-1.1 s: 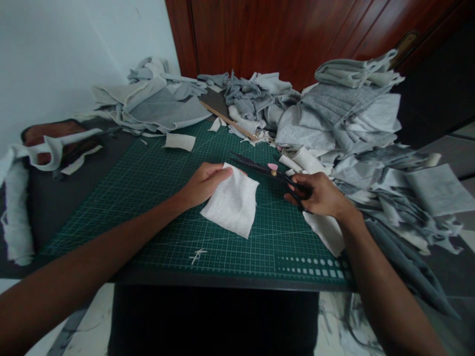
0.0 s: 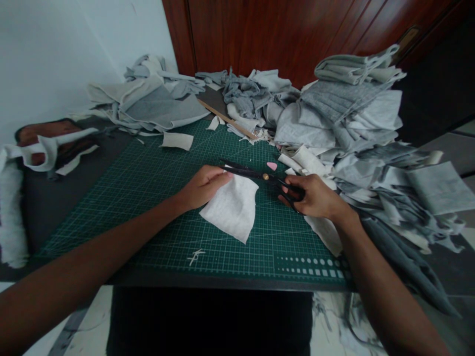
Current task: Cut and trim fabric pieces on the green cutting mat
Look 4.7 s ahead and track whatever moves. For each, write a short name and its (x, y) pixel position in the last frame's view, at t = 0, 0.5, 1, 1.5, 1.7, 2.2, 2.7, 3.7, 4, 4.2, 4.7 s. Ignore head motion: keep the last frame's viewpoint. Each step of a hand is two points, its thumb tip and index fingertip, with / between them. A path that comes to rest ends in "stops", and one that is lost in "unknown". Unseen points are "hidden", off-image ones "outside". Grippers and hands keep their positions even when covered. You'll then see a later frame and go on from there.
white square fabric piece: (232, 206) (230, 204) (231, 205) (230, 209) (230, 212) (227, 215) (223, 218) (220, 221) stops
left hand: (234, 176)/(220, 191) (230, 172)/(217, 187) (236, 173)/(221, 190) (239, 176)/(233, 190) (239, 178)/(243, 187) (241, 180)/(246, 187) (241, 185)/(246, 190) (243, 187)/(242, 197) (243, 191)/(241, 199) (238, 191)/(243, 191) (238, 192)/(244, 195)
right hand: (281, 200)/(289, 198) (282, 200)/(289, 198) (283, 199)/(290, 196) (286, 199)/(290, 197) (287, 200)/(291, 198) (290, 203)/(288, 195) (290, 203)/(285, 195) (293, 202)/(289, 194) stops

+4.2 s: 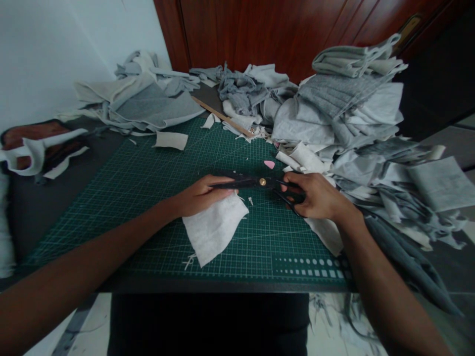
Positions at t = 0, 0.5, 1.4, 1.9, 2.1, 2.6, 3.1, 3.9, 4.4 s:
left hand: (234, 191)/(240, 191) (234, 193)/(241, 195) (235, 193)/(238, 194) (235, 196)/(237, 201) (233, 198)/(231, 206) (235, 199)/(233, 205) (237, 201)/(229, 211) (238, 199)/(232, 207) (236, 198)/(227, 208)

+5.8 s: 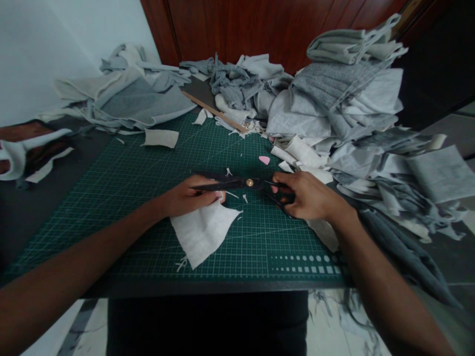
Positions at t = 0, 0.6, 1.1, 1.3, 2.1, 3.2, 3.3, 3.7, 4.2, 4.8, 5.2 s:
black tailor scissors: (250, 183) (249, 176) (251, 178) (252, 177) (251, 179) (266, 150) (268, 147) (272, 148) (248, 166) (251, 165) (257, 161)
white square fabric piece: (202, 227) (203, 222) (203, 223) (203, 222) (204, 223) (221, 191) (227, 187) (236, 177) (229, 177) (234, 177) (236, 176)
left hand: (222, 196)/(214, 207) (219, 190)/(210, 201) (220, 190)/(211, 203) (220, 189)/(211, 202) (224, 188)/(220, 199) (209, 158)/(217, 168) (209, 156)/(219, 163) (215, 158)/(229, 157) (213, 156)/(226, 157) (217, 158)/(229, 157) (217, 158)/(229, 157)
right hand: (286, 204)/(279, 196) (284, 200)/(279, 192) (285, 201)/(279, 194) (286, 201)/(280, 194) (286, 202)/(279, 196) (282, 186)/(282, 177) (282, 183)/(284, 174) (274, 187)/(280, 169) (263, 198)/(265, 183) (267, 198)/(267, 182) (270, 195)/(270, 180)

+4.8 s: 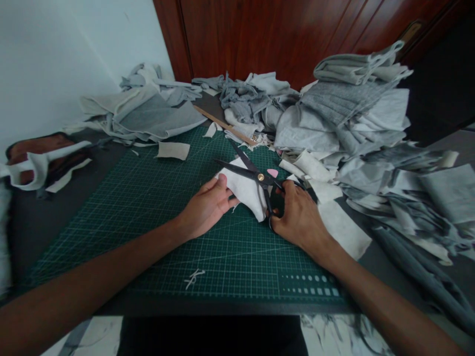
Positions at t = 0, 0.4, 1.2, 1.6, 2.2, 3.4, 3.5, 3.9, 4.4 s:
black tailor scissors: (261, 178) (267, 174) (264, 176) (266, 174) (272, 171) (266, 175) (263, 178) (269, 173) (264, 177)
right hand: (277, 212)/(278, 196) (280, 208)/(281, 193) (281, 208)/(280, 193) (283, 207)/(283, 192) (285, 204)/(286, 189) (284, 207)/(282, 190) stops

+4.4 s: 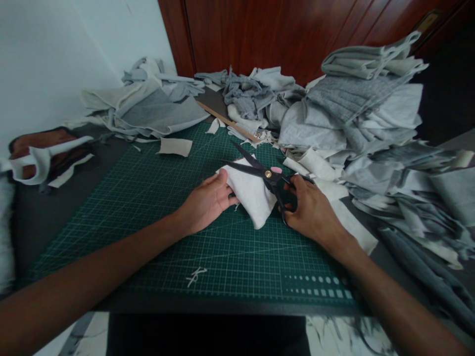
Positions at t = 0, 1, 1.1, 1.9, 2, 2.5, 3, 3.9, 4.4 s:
white square fabric piece: (252, 192) (252, 193) (253, 192) (254, 192) (254, 193) (249, 206) (244, 201) (241, 206) (241, 209)
left hand: (231, 170)/(243, 167) (232, 169)/(246, 169) (232, 169)/(246, 170) (235, 172)/(248, 174) (235, 172)/(248, 174) (235, 175)/(229, 194) (241, 183)/(235, 188) (239, 188)/(235, 191) (240, 191)/(237, 192)
right hand: (288, 206)/(286, 190) (288, 207)/(285, 192) (289, 207)/(285, 191) (291, 207)/(287, 191) (291, 207)/(287, 191) (298, 202)/(291, 189) (297, 202)/(293, 191) (299, 199)/(294, 189) (299, 198)/(295, 191)

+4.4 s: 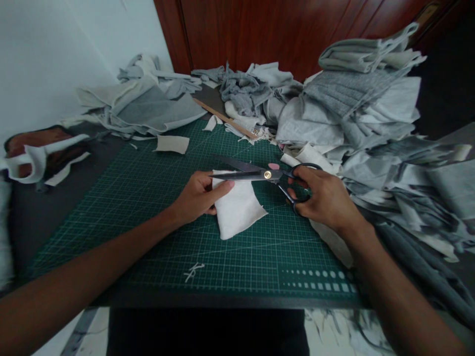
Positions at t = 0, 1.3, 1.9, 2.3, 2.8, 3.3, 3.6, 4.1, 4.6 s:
black tailor scissors: (267, 175) (265, 176) (279, 158) (276, 166) (269, 174) (268, 174) stops
white square fabric piece: (237, 205) (235, 203) (237, 196) (233, 193) (228, 200) stops
left hand: (236, 187)/(234, 188) (233, 183)/(225, 193) (233, 175)/(234, 180) (233, 171)/(231, 177) (232, 175)/(236, 172) (235, 181)/(240, 171) (237, 180)/(240, 172) (238, 179)/(237, 177) (238, 178)/(235, 179)
right hand: (296, 194)/(291, 187) (300, 196)/(295, 194) (288, 186)/(296, 186) (288, 195)/(292, 181) (294, 197)/(291, 184) (292, 194)/(290, 184) (293, 192)/(289, 183) stops

